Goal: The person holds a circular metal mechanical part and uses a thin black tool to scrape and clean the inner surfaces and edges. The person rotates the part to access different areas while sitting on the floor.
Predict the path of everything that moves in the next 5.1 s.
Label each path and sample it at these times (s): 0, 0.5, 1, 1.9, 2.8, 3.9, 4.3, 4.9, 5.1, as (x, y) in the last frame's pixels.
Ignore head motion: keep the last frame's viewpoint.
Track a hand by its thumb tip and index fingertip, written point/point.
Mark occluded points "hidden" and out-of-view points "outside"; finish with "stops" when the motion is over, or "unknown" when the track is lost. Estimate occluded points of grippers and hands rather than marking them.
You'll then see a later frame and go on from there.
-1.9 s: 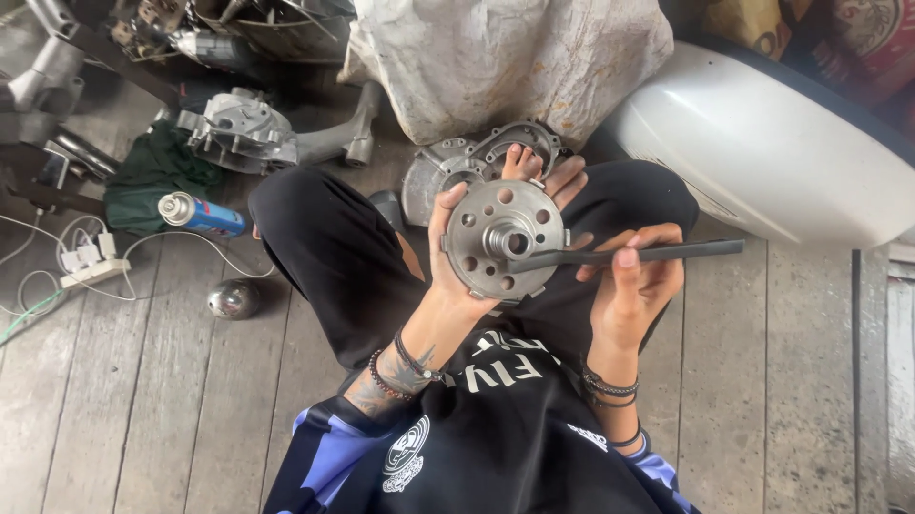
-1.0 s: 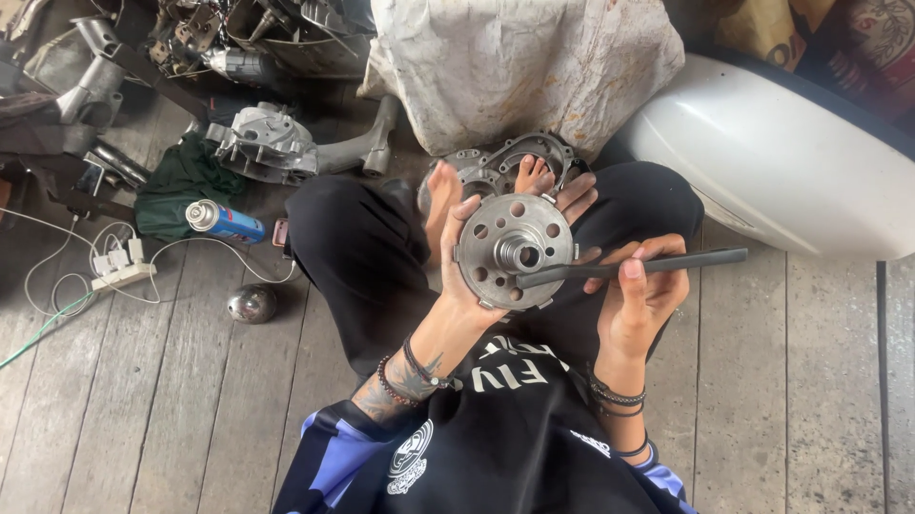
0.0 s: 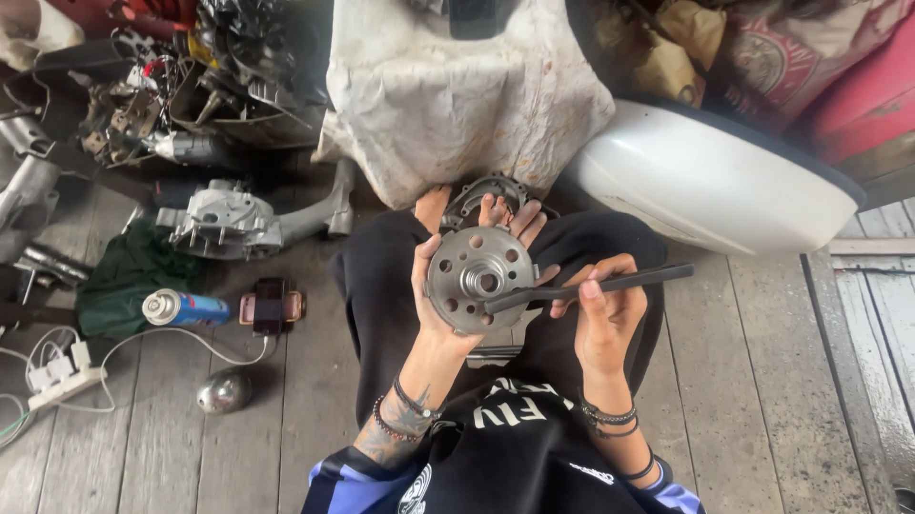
round metal flywheel with holes: (479, 278) (477, 230) (513, 180) (514, 173) (501, 173) stops
long thin black scraping tool: (590, 288) (602, 233) (604, 183) (605, 180) (591, 186) (592, 194) (603, 192) stops
left hand: (439, 234)/(494, 200) (424, 178)/(491, 151) (468, 135)/(519, 113) (457, 148)/(526, 122) (449, 153)/(509, 130) stops
right hand: (587, 278)/(588, 282) (605, 223)/(592, 227) (601, 175)/(591, 185) (601, 167)/(600, 192) (590, 173)/(583, 197) (584, 186)/(577, 210) (594, 182)/(587, 204) (598, 194)/(593, 211) (595, 191)/(588, 213)

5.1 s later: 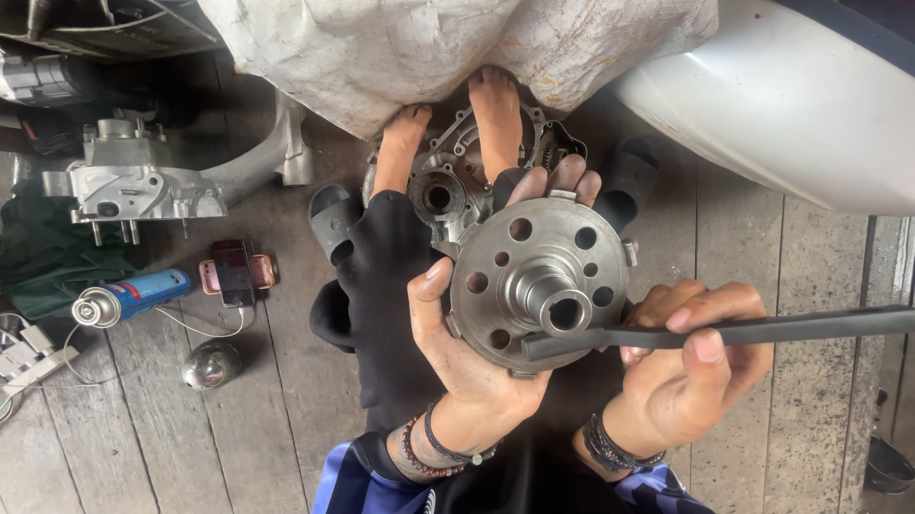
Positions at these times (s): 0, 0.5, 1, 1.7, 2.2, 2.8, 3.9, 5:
long thin black scraping tool: (721, 334) (706, 328) (714, 336) (708, 334) (696, 347) (702, 340) (695, 345) (694, 349)
left hand: (445, 261)/(548, 178) (443, 259)/(536, 179) (435, 263)/(529, 183) (439, 264)/(539, 177) (439, 264)/(530, 186) stops
right hand: (706, 335)/(677, 332) (697, 327)/(661, 329) (708, 334)/(680, 334) (706, 331)/(681, 331) (696, 341)/(673, 342) (701, 339)/(675, 336) (691, 345)/(666, 341) (694, 349)/(663, 350)

